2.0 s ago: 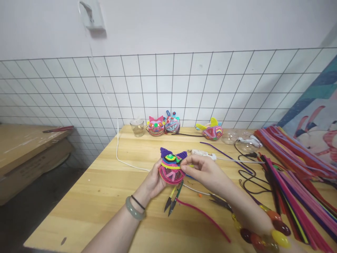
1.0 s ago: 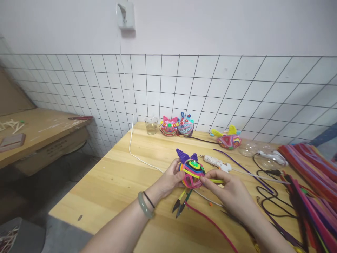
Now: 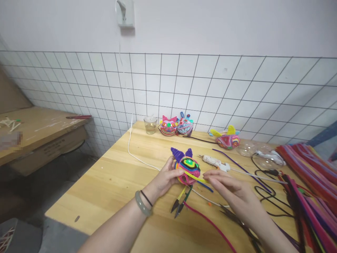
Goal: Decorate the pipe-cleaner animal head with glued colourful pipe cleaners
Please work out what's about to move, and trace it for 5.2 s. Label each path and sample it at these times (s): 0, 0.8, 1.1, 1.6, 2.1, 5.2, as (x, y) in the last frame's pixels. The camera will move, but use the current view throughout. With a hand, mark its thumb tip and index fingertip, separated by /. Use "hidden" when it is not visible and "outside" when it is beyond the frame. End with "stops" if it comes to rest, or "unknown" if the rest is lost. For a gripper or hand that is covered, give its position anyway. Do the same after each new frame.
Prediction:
pipe-cleaner animal head with purple ears: (188, 170) (181, 164) (170, 153) (171, 153) (174, 156) (177, 160)
short yellow pipe cleaner: (197, 179) (194, 172) (203, 157) (193, 162) stops
white hot glue gun: (218, 164) (218, 164) (218, 164) (220, 166) (241, 149) hidden
left hand: (185, 172)/(184, 158) (182, 164)/(178, 153) (166, 150)/(164, 148) (174, 157)/(167, 149) (182, 163)/(170, 149) (186, 167)/(173, 152)
right hand: (209, 179)/(203, 183) (198, 172)/(194, 176) (207, 160)/(203, 163) (218, 174)/(227, 180) (224, 163)/(224, 177) unknown

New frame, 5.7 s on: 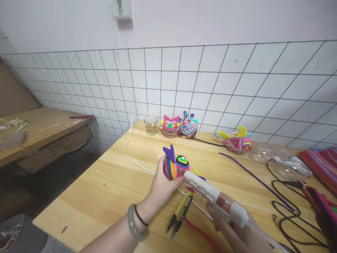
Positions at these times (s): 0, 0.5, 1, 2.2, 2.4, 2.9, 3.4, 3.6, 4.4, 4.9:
pipe-cleaner animal head with purple ears: (176, 167) (175, 166) (175, 166) (174, 165) (174, 165) (172, 163) (164, 159) (165, 159) (179, 171) (184, 172)
short yellow pipe cleaner: (195, 171) (195, 171) (195, 171) (195, 171) (195, 171) (195, 171) (195, 171) (195, 171) (200, 177) (194, 182)
white hot glue gun: (217, 198) (218, 198) (218, 198) (219, 197) (219, 196) (225, 193) (228, 167) stops
left hand: (185, 176)/(172, 157) (185, 176)/(171, 156) (184, 175)/(169, 156) (183, 174)/(169, 155) (184, 173)/(169, 155) (182, 171)/(168, 155) (172, 161)/(160, 153) (173, 161)/(159, 153) (190, 181)/(176, 159) (188, 179)/(180, 161)
right hand: (209, 206)/(215, 219) (208, 206)/(216, 221) (209, 205)/(217, 220) (209, 204)/(216, 219) (209, 204)/(217, 218) (214, 201)/(222, 227) (218, 167)/(219, 173) (221, 169)/(228, 178) (203, 181)/(198, 185) (198, 186)/(197, 193)

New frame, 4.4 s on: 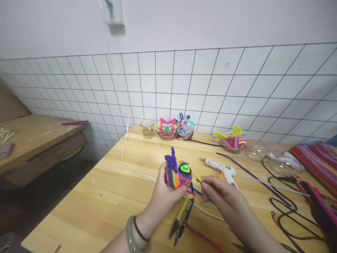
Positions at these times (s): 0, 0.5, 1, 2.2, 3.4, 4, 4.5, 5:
pipe-cleaner animal head with purple ears: (179, 175) (183, 176) (183, 177) (184, 177) (186, 179) stops
short yellow pipe cleaner: (200, 180) (194, 187) (194, 188) (193, 189) stops
left hand: (190, 186)/(174, 163) (187, 184)/(179, 165) (187, 184)/(180, 166) (186, 183)/(179, 166) (182, 180)/(178, 166) (183, 181)/(181, 168) stops
right hand: (203, 184)/(198, 189) (198, 190)/(197, 198) (196, 189)/(194, 195) (195, 188)/(193, 197) (196, 189)/(195, 197) (196, 189)/(196, 199) (196, 188)/(202, 201) (194, 188)/(201, 201)

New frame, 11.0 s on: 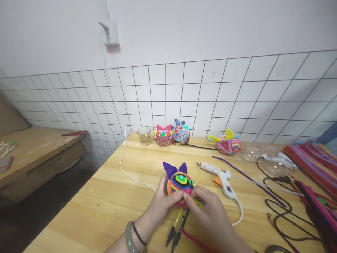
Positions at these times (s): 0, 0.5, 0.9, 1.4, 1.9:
left hand: (184, 192)/(178, 175) (175, 185)/(174, 170) (168, 185)/(175, 174) (167, 184)/(175, 173) unknown
right hand: (185, 193)/(193, 207) (192, 184)/(194, 204) (221, 186)/(227, 199) (225, 187)/(232, 197) (223, 188)/(230, 199)

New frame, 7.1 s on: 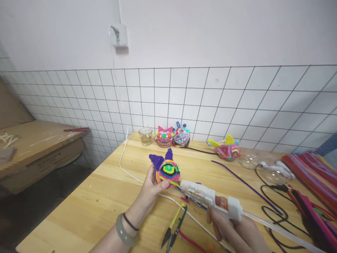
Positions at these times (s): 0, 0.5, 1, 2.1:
pipe-cleaner animal head with purple ears: (168, 173) (168, 174) (174, 182) (183, 194)
short yellow pipe cleaner: (175, 184) (177, 183) (183, 193) (191, 201)
white hot glue gun: (213, 200) (228, 177) (224, 186) (226, 186)
left hand: (171, 181)/(165, 164) (166, 176)/(165, 164) (172, 182)/(172, 170) (186, 194)/(184, 180)
right hand: (212, 211)/(218, 235) (227, 177)/(220, 183) (224, 182)/(233, 200) (194, 200)/(193, 206)

